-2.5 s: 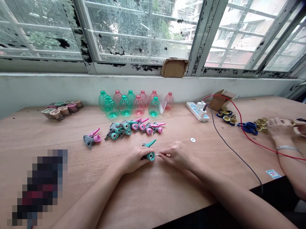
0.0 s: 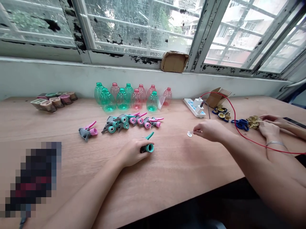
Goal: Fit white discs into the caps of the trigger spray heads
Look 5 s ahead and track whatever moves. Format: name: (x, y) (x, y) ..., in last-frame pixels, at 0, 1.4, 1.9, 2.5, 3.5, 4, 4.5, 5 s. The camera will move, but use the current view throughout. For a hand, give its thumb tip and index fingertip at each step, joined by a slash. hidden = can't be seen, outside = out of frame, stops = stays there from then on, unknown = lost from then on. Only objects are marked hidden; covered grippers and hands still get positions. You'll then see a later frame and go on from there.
metal tweezers: (195, 131) hidden hidden (152, 139) (154, 143) stops
teal and grey spray head: (148, 147) (70, 142) stops
pink and grey spray head: (155, 123) (159, 131) (146, 143) stops
left hand: (149, 152)/(154, 146) (105, 125)/(106, 118) (147, 148)/(150, 140) (146, 147)/(150, 140) (146, 148)/(150, 143) (147, 149)/(151, 146) (147, 146)/(148, 143) (150, 148)/(150, 144)
right hand: (193, 132)/(195, 134) (158, 135)/(157, 129) (151, 147)/(149, 140) (162, 142)/(160, 145) (163, 147)/(161, 150) (157, 146)/(160, 152) (156, 145)/(157, 153) (155, 144)/(156, 153)

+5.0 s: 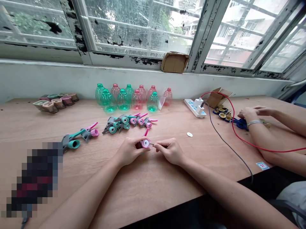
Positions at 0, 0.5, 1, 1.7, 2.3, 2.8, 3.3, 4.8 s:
metal tweezers: (155, 144) (164, 140) (196, 130) (179, 136) (158, 144) (158, 147) (160, 149) (195, 134)
pink and grey spray head: (144, 143) (144, 144) (145, 146) (93, 152) stops
pink and grey spray head: (148, 123) (148, 123) (148, 123) (149, 123) (148, 146) (149, 148) (151, 149) (129, 144)
white disc: (146, 143) (157, 139) (190, 134) (190, 134) (190, 134) (190, 134) (190, 134) hidden
white disc: hidden hidden hidden hidden (148, 146) (151, 149) (153, 150) (189, 134)
left hand: (150, 149)/(150, 144) (149, 149)/(151, 143) (149, 151)/(151, 144) (133, 137)/(130, 138) (149, 151)/(152, 145) (150, 153)/(155, 148) (151, 153)/(157, 149) (134, 150)/(131, 149)
right hand: (155, 145)/(156, 153) (166, 141)/(164, 146) (199, 129)/(202, 132) (147, 126)/(151, 126) (154, 150)/(152, 145) (164, 149)/(166, 156) (163, 150)/(170, 156) (192, 136)/(191, 139)

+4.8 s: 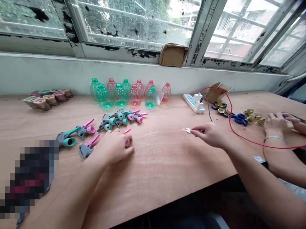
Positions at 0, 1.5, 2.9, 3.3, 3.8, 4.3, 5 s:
metal tweezers: (194, 130) (159, 142) (161, 148) stops
pink and grey spray head: (127, 141) (93, 143) stops
pink and grey spray head: (139, 118) (150, 147) (153, 146) (154, 147) stops
left hand: (132, 147)/(129, 146) (151, 151)/(155, 144) (153, 151)/(155, 146) stops
right hand: (190, 132)/(189, 135) (161, 145)/(157, 144) (165, 150)/(163, 155) (163, 150)/(163, 160) (165, 149)/(159, 151) (163, 148)/(159, 153) (161, 149)/(155, 147)

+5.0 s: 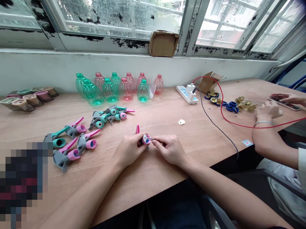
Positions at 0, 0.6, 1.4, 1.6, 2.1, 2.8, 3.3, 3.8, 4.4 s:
metal tweezers: (153, 139) (187, 120) (172, 122) (168, 123) (157, 124) (153, 137) (153, 141) (156, 142) (156, 142)
pink and grey spray head: (144, 139) (121, 150) (89, 154) stops
pink and grey spray head: (122, 115) (122, 115) (123, 114) (131, 114) (146, 136) (143, 140) (144, 142) stops
white disc: (145, 138) (181, 122) hidden hidden hidden hidden hidden hidden hidden
left hand: (147, 143)/(150, 140) (122, 146)/(119, 149) (125, 136)/(122, 138) (129, 134)/(127, 135) (141, 147)/(154, 135) (144, 146)/(150, 140) (144, 147)/(152, 142) (146, 148)/(154, 146) (147, 147)/(151, 142)
right hand: (153, 142)/(148, 141) (191, 120)/(193, 122) (119, 115)/(125, 118) (131, 117)/(135, 121) (159, 127)/(155, 130) (161, 136)/(161, 141) (163, 140)/(166, 146) (162, 140)/(168, 147) (160, 143)/(162, 152)

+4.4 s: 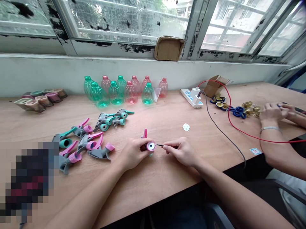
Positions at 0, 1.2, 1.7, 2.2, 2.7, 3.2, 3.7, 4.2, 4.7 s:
metal tweezers: (161, 146) (193, 123) (159, 123) (154, 131) (153, 130) (153, 131) (151, 131) (153, 131) (160, 136)
pink and grey spray head: (149, 146) (144, 144) (121, 147) stops
teal and grey spray head: (102, 126) (102, 126) (102, 126) (102, 126) (102, 126) (109, 122) (110, 123) (104, 123) (152, 136)
pink and grey spray head: (83, 130) (83, 130) (83, 130) (85, 128) (91, 128) hidden hidden hidden (85, 128)
white disc: (151, 146) (185, 126) hidden hidden hidden hidden hidden hidden hidden
left hand: (151, 150)/(156, 145) (146, 150)/(150, 148) (105, 128)/(109, 127) (82, 134)/(91, 127) (98, 127)/(103, 124) (104, 131)/(108, 124) (111, 129)/(107, 130) (106, 126)/(109, 120) (153, 139)/(154, 131)
right hand: (164, 147)/(167, 156) (196, 122)/(196, 123) (164, 129)/(159, 128) (158, 135)/(153, 135) (158, 134)/(154, 135) (157, 134)/(153, 136) (157, 135)/(153, 135) (157, 134)/(154, 136) (159, 138)/(154, 139)

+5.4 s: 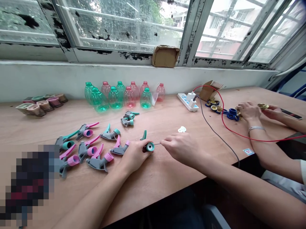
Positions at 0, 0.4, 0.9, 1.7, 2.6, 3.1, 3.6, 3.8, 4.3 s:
metal tweezers: (158, 144) (160, 147) (161, 147) (161, 150) (162, 149) (162, 150) (163, 152) (162, 152) (159, 149)
teal and grey spray head: (148, 146) (151, 148) (151, 149) (152, 149) (153, 148) (152, 150) (153, 151) (152, 150) (151, 150)
left hand: (150, 151)/(155, 146) (150, 152)/(158, 149) (150, 154)/(158, 150) (152, 154)/(157, 154) (152, 153)/(158, 151) (151, 154)/(158, 152) (151, 155)/(159, 154) (151, 155)/(158, 154) (150, 154)/(154, 155)
right hand: (169, 144)/(167, 149) (165, 145)/(171, 151) (167, 147)/(165, 151) (166, 148)/(169, 154) (172, 150)/(172, 156) (168, 150)/(168, 156) (168, 151)/(171, 159) (167, 152)/(167, 159) (169, 151)/(163, 149)

